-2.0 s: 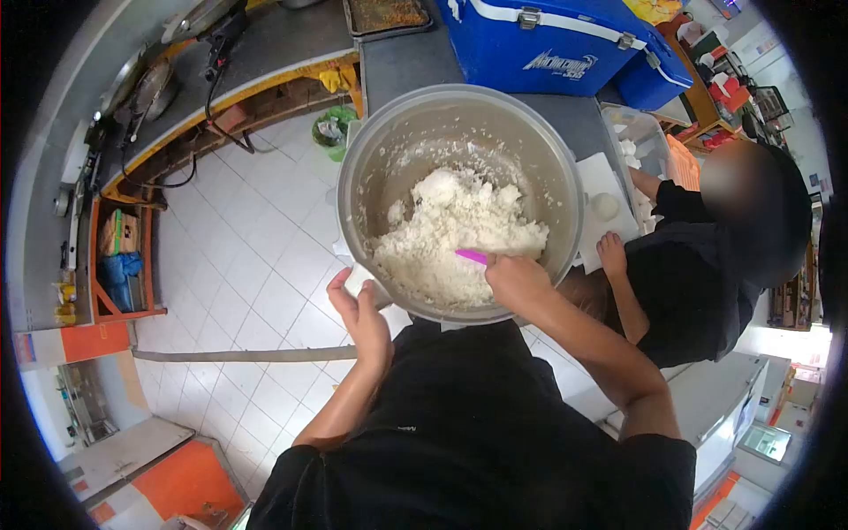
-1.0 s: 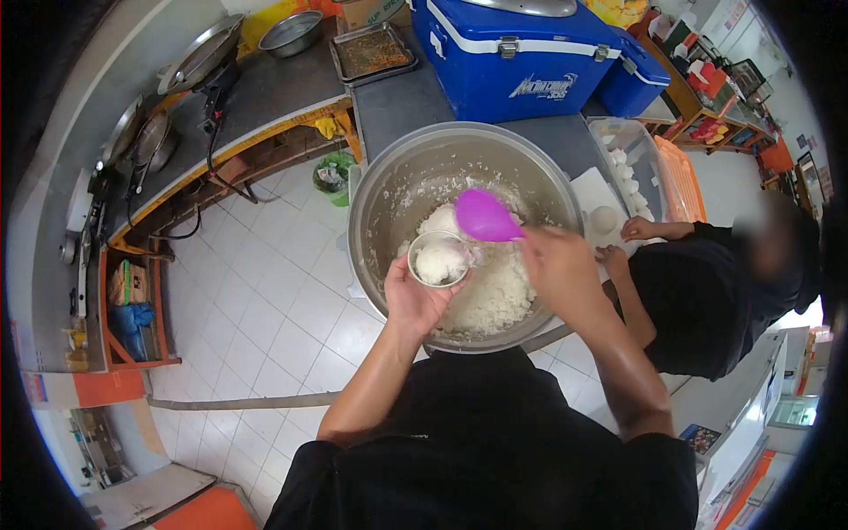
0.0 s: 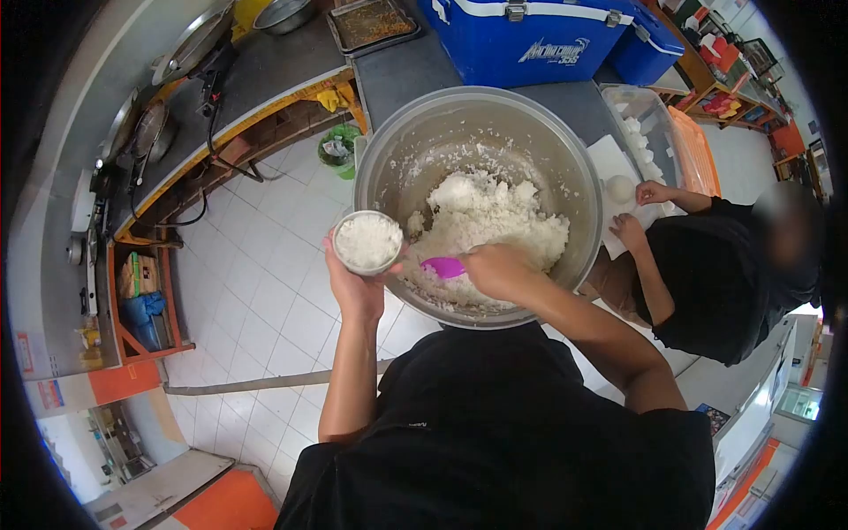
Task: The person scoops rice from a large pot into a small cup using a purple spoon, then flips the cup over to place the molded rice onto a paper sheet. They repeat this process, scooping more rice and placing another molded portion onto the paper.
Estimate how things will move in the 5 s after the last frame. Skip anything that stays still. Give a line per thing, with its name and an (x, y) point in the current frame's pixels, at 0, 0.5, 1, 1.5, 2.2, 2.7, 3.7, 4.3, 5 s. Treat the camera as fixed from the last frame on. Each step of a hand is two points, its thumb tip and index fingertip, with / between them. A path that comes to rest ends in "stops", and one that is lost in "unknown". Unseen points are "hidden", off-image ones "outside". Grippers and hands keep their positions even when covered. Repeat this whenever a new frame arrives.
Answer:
purple plastic rice spoon: (448, 268) (489, 268) (450, 243) (460, 225) (461, 233) (482, 245) (504, 198) (492, 217) (447, 299)
small white cup: (367, 242) (391, 243) (434, 243) (429, 234) (440, 242) (423, 231) (423, 241) (417, 254) (335, 273)
left hand: (323, 239)/(363, 219) (360, 241)/(377, 215) (427, 247)/(419, 216) (408, 232)/(409, 209) (445, 241)/(421, 223) (387, 239)/(392, 216) (386, 231)/(403, 215) (380, 247)/(395, 227) (302, 278)/(312, 252)
right hand: (476, 269)/(472, 267) (511, 275)/(503, 272) (482, 288)/(472, 244) (480, 253)/(468, 231) (481, 256)/(473, 246) (495, 253)/(486, 264) (494, 247)/(510, 214) (521, 249)/(513, 227) (468, 311)/(470, 309)

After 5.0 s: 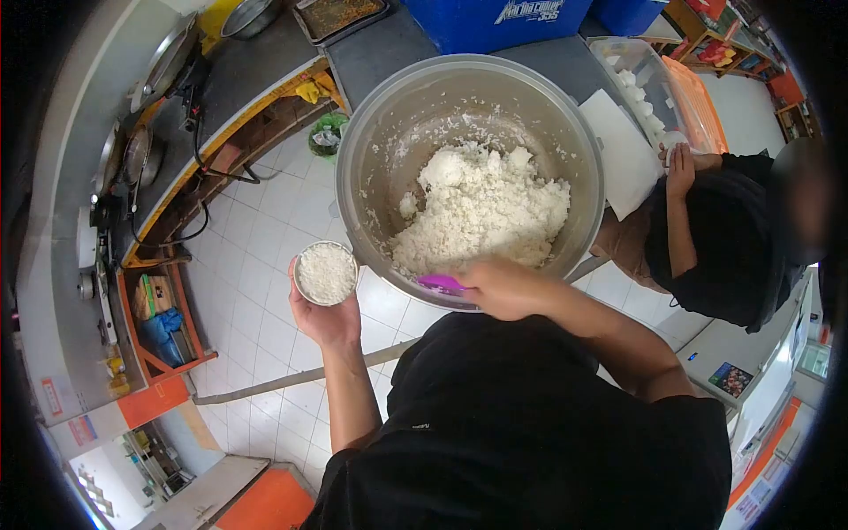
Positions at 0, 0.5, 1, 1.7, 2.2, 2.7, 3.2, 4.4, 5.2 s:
purple plastic rice spoon: (444, 284) (433, 279) (475, 280) (629, 198) (656, 252) (629, 206) (432, 227) (502, 204) (473, 212)
small white cup: (325, 273) (322, 276) (335, 266) (580, 189) (620, 138) (453, 77) (382, 291) (454, 191) (427, 222)
left hand: (292, 282)/(298, 254) (289, 287)/(294, 258) (300, 271)/(307, 243) (550, 176)/(579, 159) (628, 157)/(625, 139) (417, 50)/(429, 40) (376, 288)/(364, 281) (420, 190)/(442, 162) (399, 214)/(414, 187)
right hand: (467, 295)/(470, 291) (457, 291)/(457, 286) (507, 276)/(508, 276) (643, 222)/(639, 208) (665, 273)/(659, 266) (651, 233)/(644, 207) (456, 235)/(462, 238) (536, 234)/(527, 242) (505, 223)/(511, 229)

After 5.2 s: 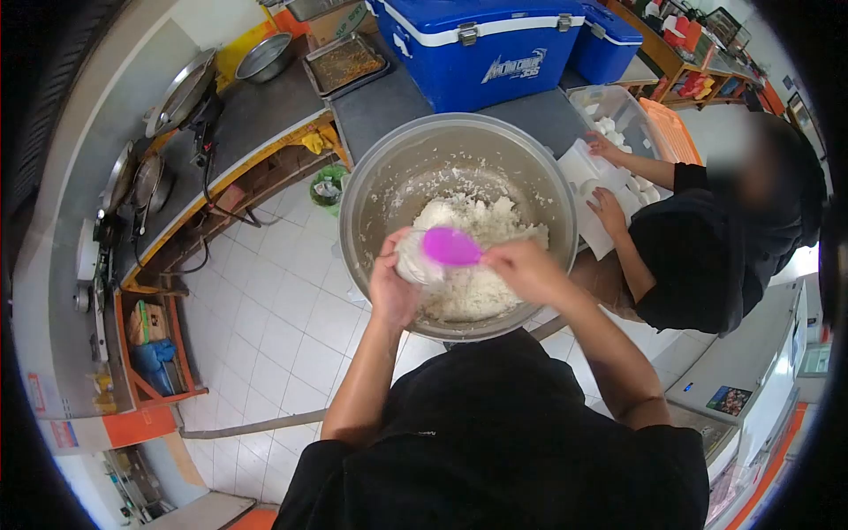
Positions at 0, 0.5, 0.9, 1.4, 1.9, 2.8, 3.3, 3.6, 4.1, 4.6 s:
purple plastic rice spoon: (457, 249) (399, 268) (447, 297) (429, 247) (485, 217) (445, 235) (459, 224) (489, 236) (436, 258) (516, 206)
small white cup: (417, 258) (325, 290) (338, 280) (413, 251) (434, 239) (429, 240) (432, 242) (417, 234) (424, 243) (454, 234)
left hand: (394, 250)/(407, 228) (290, 286)/(329, 270) (309, 289)/(316, 265) (399, 258)/(395, 231) (413, 239)/(414, 212) (438, 233)/(419, 221) (379, 232)/(408, 218) (376, 238)/(391, 218) (406, 249)/(401, 226) (415, 233)/(427, 208)
right hand: (484, 257)/(491, 264) (423, 279)/(426, 282) (463, 296)/(463, 295) (463, 285)/(453, 246) (505, 255)/(508, 211) (457, 264)/(456, 264) (478, 243)/(473, 257) (502, 246)/(498, 250) (455, 279)/(448, 287) (506, 260)/(530, 196)

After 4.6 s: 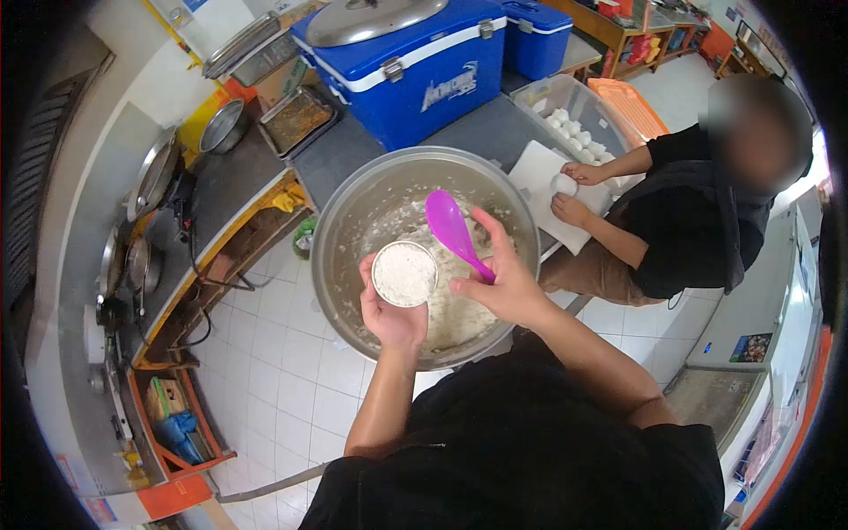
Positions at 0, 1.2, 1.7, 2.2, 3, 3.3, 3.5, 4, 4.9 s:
purple plastic rice spoon: (456, 235) (637, 232) (482, 232) (426, 319) (379, 275) (431, 288) (417, 292) (417, 282) (429, 336)
small white cup: (404, 274) (554, 145) (363, 303) (358, 360) (392, 291) (378, 287) (374, 298) (350, 305) (311, 372)
left hand: (367, 282)/(375, 256) (557, 142)/(547, 132) (347, 292)/(339, 282) (361, 357)/(343, 353) (364, 289)/(388, 268) (353, 297)/(362, 270) (372, 308)/(364, 286) (326, 310)/(327, 293) (286, 377)/(307, 354)
right hand: (456, 288)/(469, 220) (646, 251)/(636, 252) (514, 235)/(505, 227) (455, 319)/(458, 317) (416, 274)/(411, 263) (462, 287)/(455, 297) (436, 312)/(435, 321) (445, 286)/(449, 291) (452, 328)/(455, 327)

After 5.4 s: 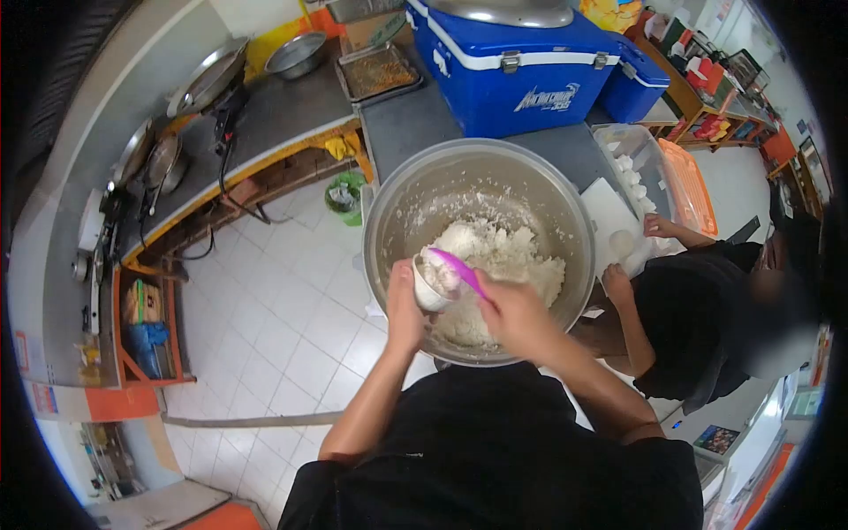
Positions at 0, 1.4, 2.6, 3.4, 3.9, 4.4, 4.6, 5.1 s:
purple plastic rice spoon: (458, 269) (515, 276) (482, 259) (548, 257) (596, 370) (617, 422) (624, 430) (637, 407)
small white cup: (435, 281) (511, 288) (486, 268) (505, 286) (607, 302) (632, 309) (628, 307) (649, 230)
left hand: (398, 266)/(424, 264) (502, 265)/(506, 267) (474, 247)/(493, 243) (475, 263)/(505, 248) (604, 296)/(618, 280) (626, 297)/(648, 292) (611, 298)/(639, 293) (639, 221)/(653, 213)
right hand: (482, 304)/(475, 276) (530, 305)/(518, 286) (501, 286)/(490, 283) (548, 298)/(545, 294) (602, 386)/(603, 381) (612, 431)/(614, 435) (617, 437)/(615, 444) (628, 418)/(626, 421)

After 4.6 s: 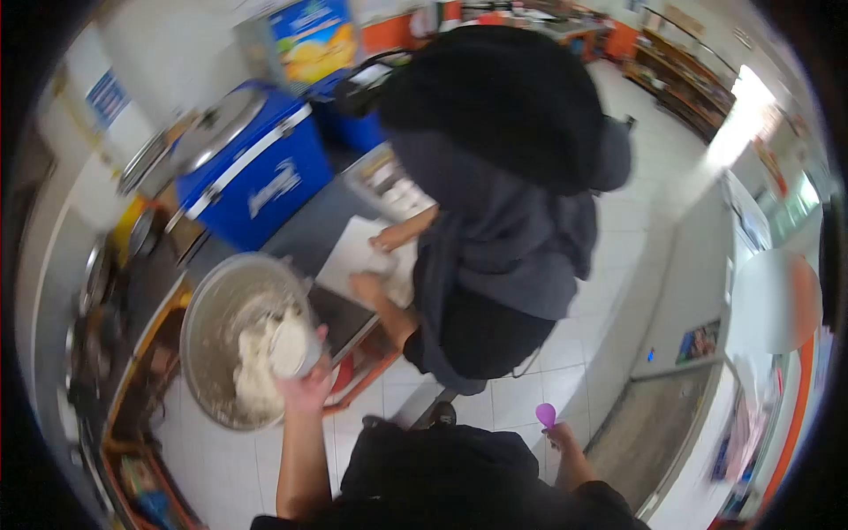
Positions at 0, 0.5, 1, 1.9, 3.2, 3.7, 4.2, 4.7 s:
purple plastic rice spoon: (546, 417) (536, 393) (534, 429) (242, 342) (256, 398) (178, 355) (208, 367) (234, 378)
small white cup: (294, 348) (325, 260) (360, 253) (186, 416) (212, 426) (196, 376) (194, 380) (181, 393)
left hand: (268, 350)/(295, 332) (305, 262)/(322, 242) (372, 247)/(360, 243) (176, 419)/(173, 410) (209, 427)/(205, 420) (183, 376)/(193, 359) (185, 380)/(186, 368) (167, 396)/(172, 383)
right hand: (540, 429)/(545, 435) (531, 409)/(532, 412) (529, 439)/(529, 442) (261, 346)/(250, 332) (258, 397)/(264, 397) (191, 356)/(192, 353) (216, 380)/(225, 383) (246, 377)/(251, 376)

